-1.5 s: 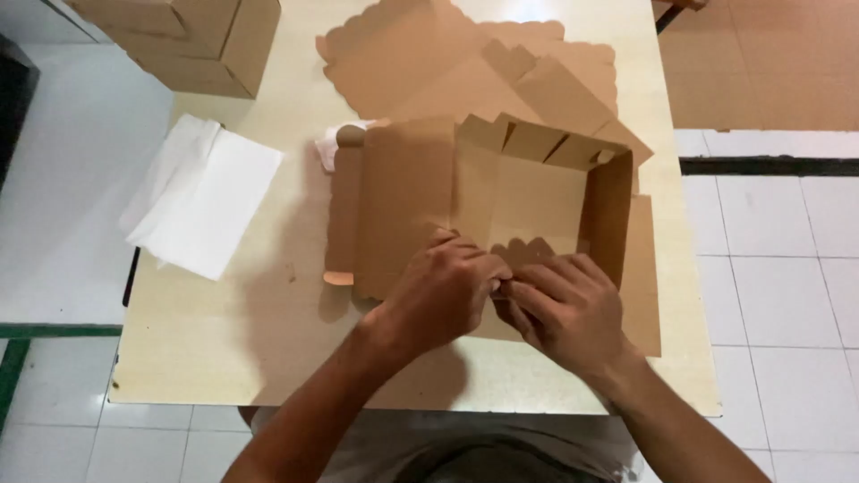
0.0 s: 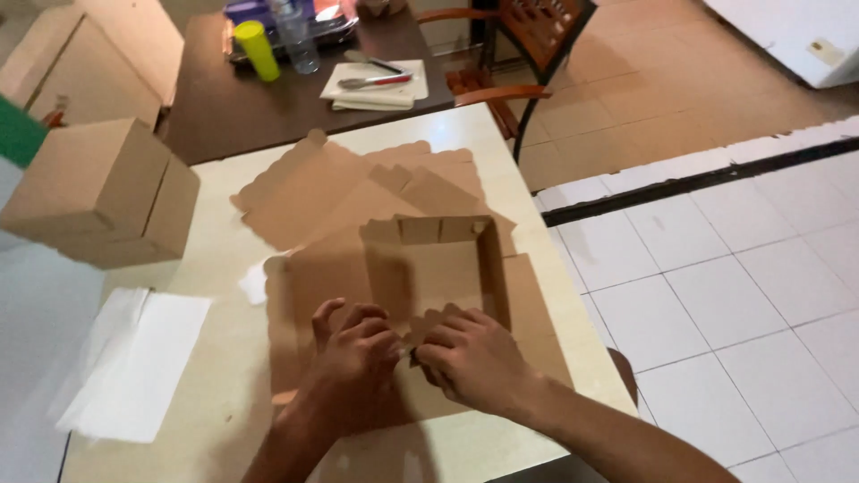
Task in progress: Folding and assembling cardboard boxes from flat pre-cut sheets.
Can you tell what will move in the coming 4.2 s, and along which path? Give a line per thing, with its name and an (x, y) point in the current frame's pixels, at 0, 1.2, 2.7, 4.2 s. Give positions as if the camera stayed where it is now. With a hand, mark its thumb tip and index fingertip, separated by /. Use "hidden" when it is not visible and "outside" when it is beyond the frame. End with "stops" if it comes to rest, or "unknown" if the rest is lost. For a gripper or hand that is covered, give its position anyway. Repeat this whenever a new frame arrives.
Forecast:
partly folded brown cardboard box with scalloped lid: (396, 295) (426, 255) (425, 261) (418, 264)
left hand: (393, 356)/(398, 362) (427, 333)/(444, 323) (409, 308)/(402, 308) (416, 311)/(397, 314)
right hand: (426, 360)/(422, 361) (459, 314)/(466, 316) (466, 301)/(469, 310) (455, 301)/(459, 309)

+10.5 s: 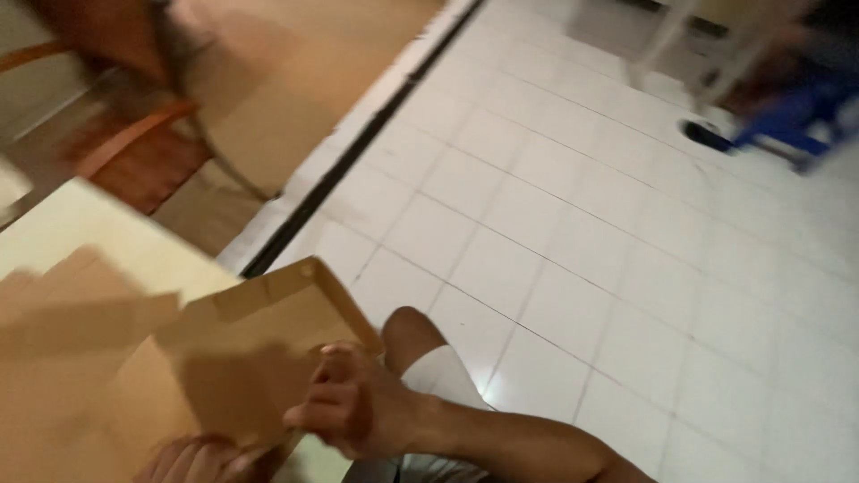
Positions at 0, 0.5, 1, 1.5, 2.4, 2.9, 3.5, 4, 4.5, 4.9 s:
partly folded brown cardboard box with scalloped lid: (221, 376) (153, 451) (198, 458) (200, 451) (226, 415) stops
left hand: (262, 434)/(272, 441) outside outside outside (286, 418)/(287, 426) (284, 411)/(292, 421) (291, 423)/(294, 422) (290, 424)/(295, 425) (286, 421)/(295, 419) (285, 413)/(292, 417)
right hand: (305, 415)/(289, 420) (249, 472)/(243, 465) (291, 441)/(285, 449) (294, 446)/(287, 453) (288, 428)/(310, 441) (295, 423)/(306, 431) (294, 422)/(316, 433) stops

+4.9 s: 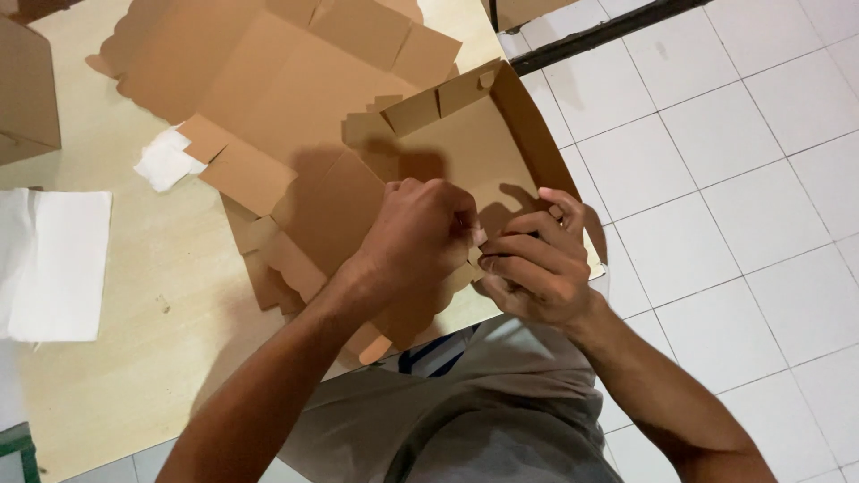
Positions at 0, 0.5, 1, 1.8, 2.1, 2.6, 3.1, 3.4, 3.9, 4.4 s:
left hand: (469, 230)/(475, 241) (474, 234)/(475, 248) (478, 242)/(494, 241) (482, 239)/(487, 252) (482, 244)/(490, 257) (468, 252)/(469, 246) (471, 250)/(472, 244) (461, 265)/(475, 245) (446, 235)/(437, 244) (443, 233)/(442, 239)
right hand: (484, 249)/(488, 274) (480, 242)/(484, 268) (491, 253)/(490, 273) (491, 252)/(487, 277) (489, 248)/(495, 274) (469, 247)/(482, 257) (471, 242)/(481, 257) (476, 243)/(491, 253) (459, 244)/(471, 266) (455, 246)/(474, 267)

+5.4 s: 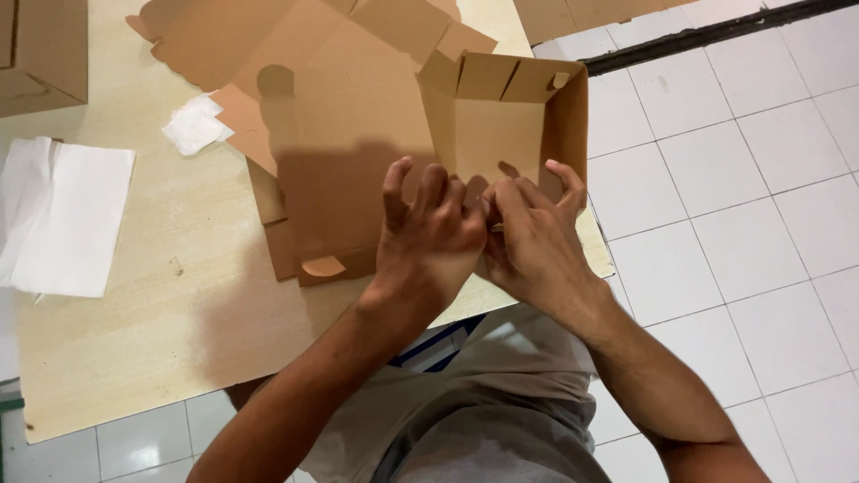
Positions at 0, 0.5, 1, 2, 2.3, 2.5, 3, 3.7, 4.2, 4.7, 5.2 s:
partly folded brown cardboard box with scalloped lid: (450, 161) (444, 165) (444, 162) (440, 210) (399, 238) (355, 271) (291, 267) (264, 231) (273, 228) (277, 226) (244, 233)
left hand: (472, 206)/(461, 221) (467, 211)/(458, 220) (447, 237)/(455, 231) (348, 293)/(372, 268) (351, 312)/(342, 303) (373, 358)/(349, 330) (333, 378)/(351, 338) (283, 320)/(298, 307) (296, 324)/(307, 329) (313, 327)/(321, 330) (313, 289)/(319, 288)
right hand: (485, 230)/(489, 222) (474, 219)/(485, 220) (502, 228)/(498, 206) (583, 226)/(605, 207) (601, 259)/(566, 222) (521, 341)/(489, 320) (440, 301)/(437, 306) (344, 268)/(343, 258) (335, 252)/(343, 253) (334, 249)/(337, 249) (307, 269)/(311, 264)

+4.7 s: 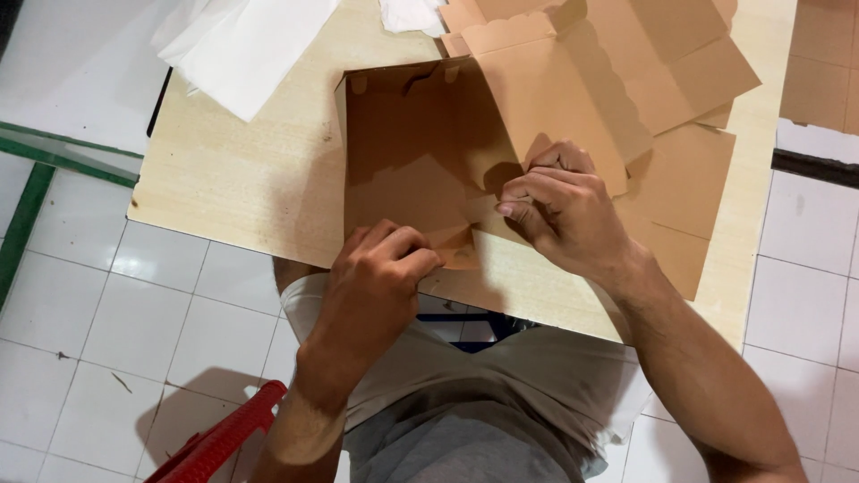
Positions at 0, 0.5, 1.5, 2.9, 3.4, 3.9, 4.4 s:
partly folded brown cardboard box with scalloped lid: (456, 150) (428, 140) (440, 129) (399, 170) (391, 171) (391, 185) (395, 184)
left hand: (430, 262)/(435, 269) (455, 228)/(460, 230) (460, 213)/(458, 228) (470, 181)/(471, 180) (457, 191)/(460, 194) (441, 217)/(442, 221) (440, 220)/(440, 233)
right hand: (497, 203)/(500, 204) (464, 208)/(474, 206) (488, 212)/(481, 214) (478, 233)/(481, 243) (478, 230)/(488, 245) (476, 237)/(489, 256) (478, 243)/(486, 258)

